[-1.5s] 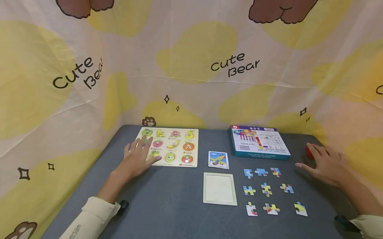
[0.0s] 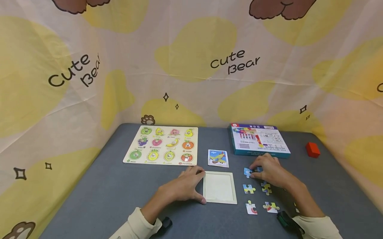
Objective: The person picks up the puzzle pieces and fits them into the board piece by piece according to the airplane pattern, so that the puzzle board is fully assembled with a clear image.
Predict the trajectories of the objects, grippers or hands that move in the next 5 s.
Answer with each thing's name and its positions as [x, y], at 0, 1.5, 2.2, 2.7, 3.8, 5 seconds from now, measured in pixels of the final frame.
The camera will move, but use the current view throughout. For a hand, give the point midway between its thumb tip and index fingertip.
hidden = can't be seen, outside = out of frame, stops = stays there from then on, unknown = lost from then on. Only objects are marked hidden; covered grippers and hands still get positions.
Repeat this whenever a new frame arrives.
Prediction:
blue corner puzzle piece with white cloud: [248, 173] [214, 178] [210, 178] stops
right hand: [248, 175] [215, 180] [211, 180] [211, 178] [241, 168] [261, 172]

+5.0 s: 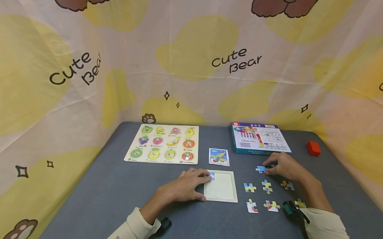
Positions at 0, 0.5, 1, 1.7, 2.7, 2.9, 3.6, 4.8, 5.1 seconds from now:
blue sky edge puzzle piece: [262, 169] [260, 168] [247, 167] [225, 173] [218, 176] stops
right hand: [262, 171] [261, 170] [248, 170] [225, 177] [219, 179] stops

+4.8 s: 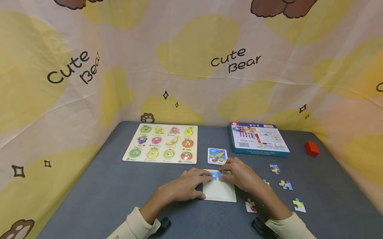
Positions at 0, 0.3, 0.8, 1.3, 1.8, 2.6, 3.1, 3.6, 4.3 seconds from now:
blue corner puzzle piece with red airplane tail: [275, 169] [275, 169] [275, 169] [275, 169] [275, 168] [276, 169] [272, 169] [249, 171] [229, 175]
right hand: [217, 176] [218, 176] [231, 170] [263, 168] [274, 169] [276, 172] [270, 173] [248, 174] [228, 177]

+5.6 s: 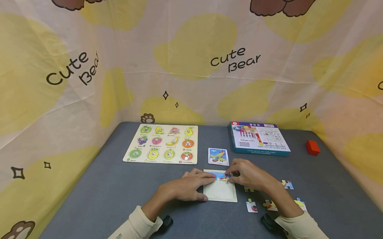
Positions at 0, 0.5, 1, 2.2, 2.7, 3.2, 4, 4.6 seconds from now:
blue and yellow-green edge puzzle piece: [249, 189] [249, 189] [249, 189] [249, 188] [249, 187] [245, 183] [217, 183] [211, 185]
right hand: [224, 179] [224, 178] [226, 177] [248, 191] [248, 191] [244, 188] [219, 184] [211, 185]

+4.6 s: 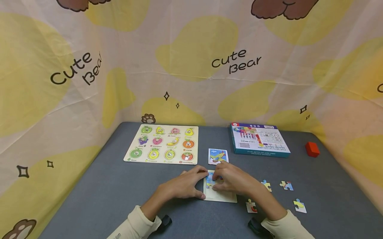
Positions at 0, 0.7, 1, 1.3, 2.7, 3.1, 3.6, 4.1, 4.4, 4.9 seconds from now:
right hand: [211, 186] [211, 186] [210, 186] [211, 186] [216, 184] [243, 181] [260, 187] [264, 188] [266, 190] [267, 191]

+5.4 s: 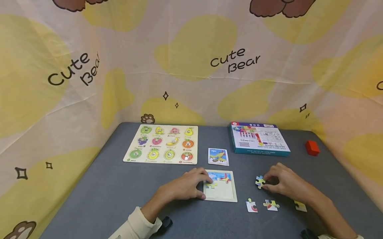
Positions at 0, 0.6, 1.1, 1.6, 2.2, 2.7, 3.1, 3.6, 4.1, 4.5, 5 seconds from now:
yellow and blue four-tab puzzle piece: [260, 182] [236, 180] [223, 184] [220, 184] stops
right hand: [260, 186] [237, 184] [225, 185] [222, 186] [219, 186] [217, 185] [217, 183] [218, 182] [225, 181] [249, 179] [278, 183]

